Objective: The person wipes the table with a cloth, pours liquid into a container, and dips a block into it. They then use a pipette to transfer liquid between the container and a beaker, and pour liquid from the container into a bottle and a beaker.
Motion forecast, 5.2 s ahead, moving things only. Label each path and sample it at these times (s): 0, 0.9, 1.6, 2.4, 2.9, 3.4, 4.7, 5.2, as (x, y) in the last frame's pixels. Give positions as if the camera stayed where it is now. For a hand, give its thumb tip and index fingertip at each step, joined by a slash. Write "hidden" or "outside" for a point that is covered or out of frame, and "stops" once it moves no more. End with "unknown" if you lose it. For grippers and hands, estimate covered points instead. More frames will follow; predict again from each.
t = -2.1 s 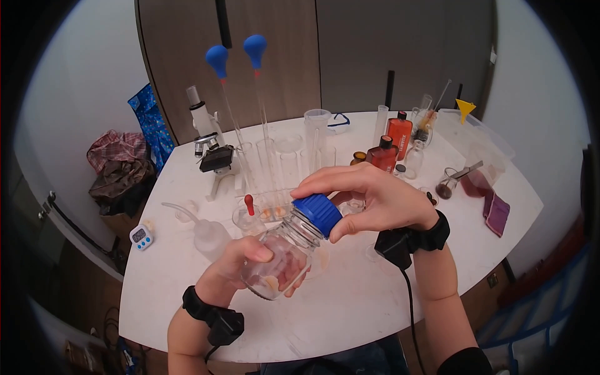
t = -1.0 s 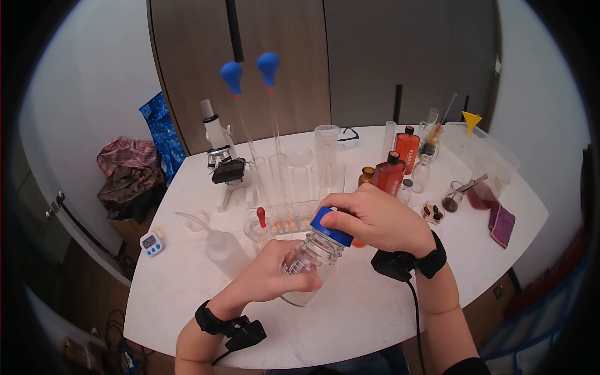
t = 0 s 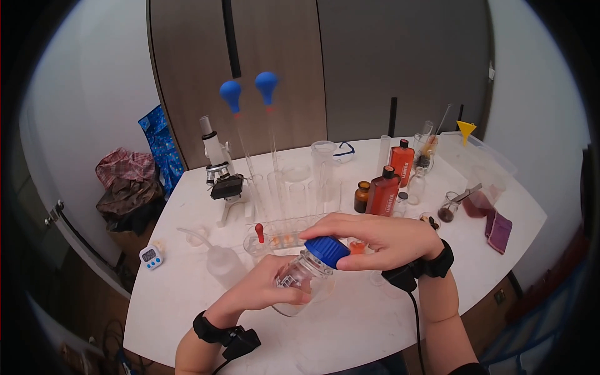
clear glass reagent bottle: (300, 282) (291, 281) (294, 283) (290, 286) (288, 292) (299, 276) (458, 239) (455, 235)
blue screw cap: (327, 250) (318, 245) (325, 247) (323, 250) (314, 253) (316, 251) (467, 221) (466, 220)
left hand: (308, 298)/(306, 284) (296, 299)/(310, 276) (305, 299)/(310, 279) (299, 303)/(309, 280) (285, 306)/(309, 290) (317, 294)/(302, 266) (285, 260)/(279, 243) (282, 260)/(279, 242)
right hand: (337, 261)/(306, 235) (310, 259)/(294, 229) (322, 254)/(304, 225) (315, 262)/(310, 229) (300, 265)/(301, 245) (307, 250)/(313, 241) (457, 219)/(466, 209) (448, 195)/(456, 178)

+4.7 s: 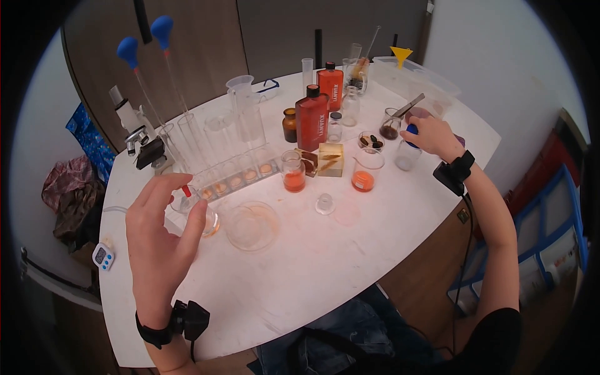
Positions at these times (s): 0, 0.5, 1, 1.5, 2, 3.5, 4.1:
flat XUANYI bottle: (329, 87) (329, 87) (329, 87) (326, 86) (332, 33) (189, 309) (200, 318)
small black bottle cap: (330, 66) (330, 66) (330, 66) (328, 65) (336, 13) (174, 316) (187, 327)
narrow translucent graduated cylinder: (307, 75) (307, 75) (307, 75) (307, 75) (307, 75) (305, 89) (204, 82)
left hand: (199, 203)/(187, 184) (197, 205)/(188, 183) (184, 200)/(185, 176) (175, 204)/(176, 182) (170, 228)/(167, 193) (208, 314)/(179, 289) (213, 321)/(191, 301)
right hand: (403, 133)/(410, 122) (386, 104)/(392, 87) (342, 82)/(340, 67) (337, 90)/(337, 84) (343, 38)/(348, 29) (304, 77)/(311, 73) (207, 75)/(212, 69)

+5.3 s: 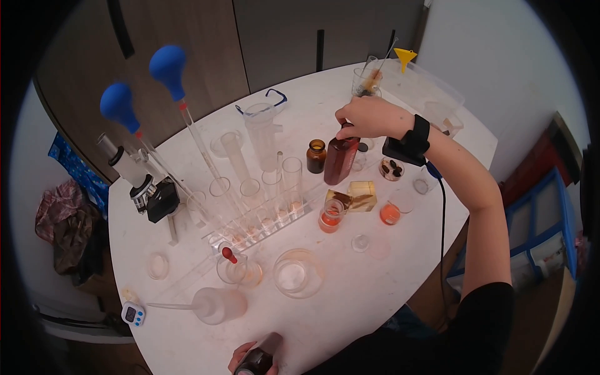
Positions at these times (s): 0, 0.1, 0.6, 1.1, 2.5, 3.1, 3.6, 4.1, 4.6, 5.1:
flat XUANYI bottle: (340, 157) (340, 158) (341, 147) (338, 124) (319, 116) stops
small black bottle cap: (246, 372) (245, 373) outside outside (236, 373) (238, 373) (240, 374) outside (234, 374) (233, 372)
small glass beaker of orange liquid: (395, 208) (395, 208) (395, 208) (395, 208) (395, 209) hidden hidden hidden (401, 190) (401, 190)
yellowish resin block with long specimen: (362, 196) (362, 196) (362, 196) (362, 196) (362, 196) (362, 196) (363, 195) (364, 194) (365, 184) (365, 184)
resin block with dark oval specimen: (338, 200) (338, 200) (338, 200) (338, 200) (338, 200) (338, 200) (338, 200) (340, 187) (342, 182) (342, 182)
left hand: (272, 353)/(253, 342) (271, 352)/(252, 342) (264, 353)/(243, 343) (258, 350)/(233, 341) (262, 359)/(233, 348) (262, 360)/(233, 350) (265, 361)/(247, 352) (264, 362)/(235, 350) (266, 350)/(240, 338) (274, 341)/(252, 330)
right hand: (340, 135)/(349, 126) (340, 136)/(349, 126) (339, 124)/(344, 115) (334, 101)/(346, 98) (397, 216)/(388, 180) (372, 210)/(355, 177) (359, 211)/(331, 188) (350, 195)/(333, 177) (479, 113)/(476, 105) (448, 118)/(446, 125)

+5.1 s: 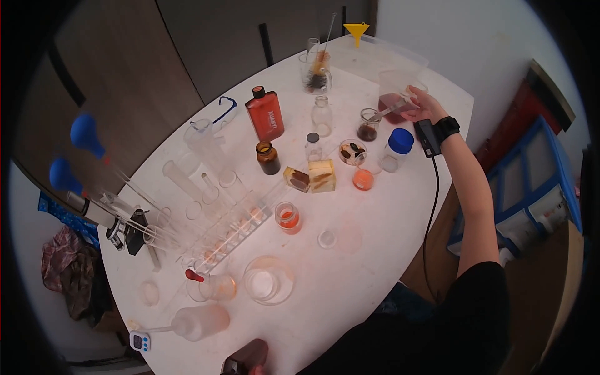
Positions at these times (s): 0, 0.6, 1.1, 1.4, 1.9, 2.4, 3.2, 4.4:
flat XUANYI bottle: (246, 359) (244, 364) (242, 358) (243, 360) (247, 365) (239, 363) (257, 359) (254, 348)
small black bottle cap: outside outside (237, 358) (238, 362) outside outside hidden hidden
square translucent plastic container: (398, 97) (429, 76) (404, 222) (331, 296) (321, 293) stops
left hand: (266, 346)/(243, 338) (261, 364)/(226, 360) (264, 360)/(233, 354) (264, 360)/(233, 355) (260, 364)/(238, 356) (264, 365)/(241, 352) (269, 364)/(242, 350) (260, 363)/(238, 345)
right hand: (407, 84)/(409, 92) (451, 70)/(449, 74) (466, 214)/(447, 206) (377, 297)/(381, 301) (364, 295)/(371, 298) outside outside outside/(262, 374)

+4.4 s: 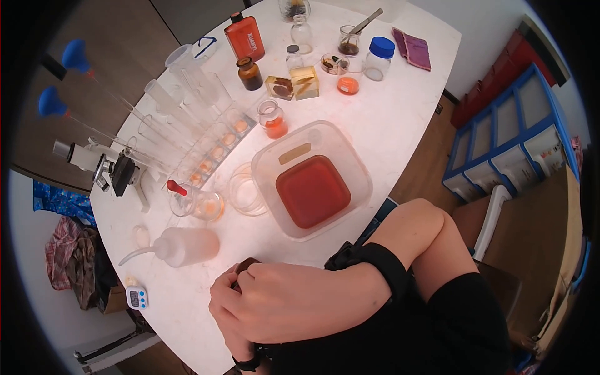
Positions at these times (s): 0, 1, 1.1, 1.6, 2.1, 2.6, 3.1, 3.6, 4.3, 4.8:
flat XUANYI bottle: (246, 269) (235, 283) (234, 282) (232, 285) (358, 265) (411, 193) (395, 135) (390, 126) (386, 107) (385, 106)
small black bottle cap: hidden (392, 102) (379, 118) (366, 122) (366, 122) (366, 122) (366, 122) (366, 122) hidden hidden
square translucent plastic container: (312, 183) (312, 183) (312, 183) (312, 183) (312, 183) (312, 183) (315, 179) (321, 175) (324, 169) (327, 169)
left hand: (253, 288)/(228, 269) (256, 290)/(226, 276) (254, 289)/(223, 276) (252, 294)/(218, 277) (375, 301)/(351, 257) (308, 283)/(277, 256) (326, 229)/(281, 158) (328, 228)/(279, 152) (323, 224)/(276, 151) (327, 222)/(279, 151)
right hand: (259, 306)/(251, 293) (391, 110)/(388, 95) (377, 125)/(379, 113) (398, 134)/(396, 119) (363, 302)/(349, 230) (409, 234)/(399, 176) (410, 159)/(396, 121) (410, 144)/(389, 112) (414, 118)/(384, 91) (413, 116)/(383, 90)

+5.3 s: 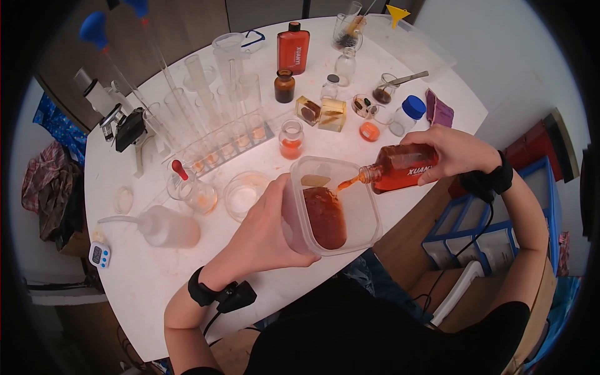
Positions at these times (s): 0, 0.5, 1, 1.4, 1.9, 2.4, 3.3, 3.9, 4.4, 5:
flat XUANYI bottle: (402, 167) (402, 164) (404, 161) (402, 154) (401, 153) (399, 151) (393, 149) (392, 146) (389, 154) (364, 140)
square translucent plastic container: (331, 208) (328, 209) (325, 214) (319, 221) (317, 223) (317, 218) (319, 219) (320, 222) (326, 222) (317, 209)
left hand: (315, 255)/(295, 175) (313, 255)/(288, 172) (312, 252)/(288, 167) (314, 251)/(298, 173) (314, 250)/(294, 186) (314, 249)/(288, 176) (315, 249)/(291, 175) (315, 251)/(297, 172) (320, 252)/(298, 178) (318, 229)/(290, 178)
right hand: (422, 186)/(405, 153) (421, 183)/(403, 150) (420, 182)/(404, 150) (418, 174)/(400, 140) (418, 171)/(398, 137) (418, 167)/(400, 135) (418, 166)/(399, 133) (421, 148)/(399, 123) (417, 136)/(404, 131) (377, 119)/(370, 118)

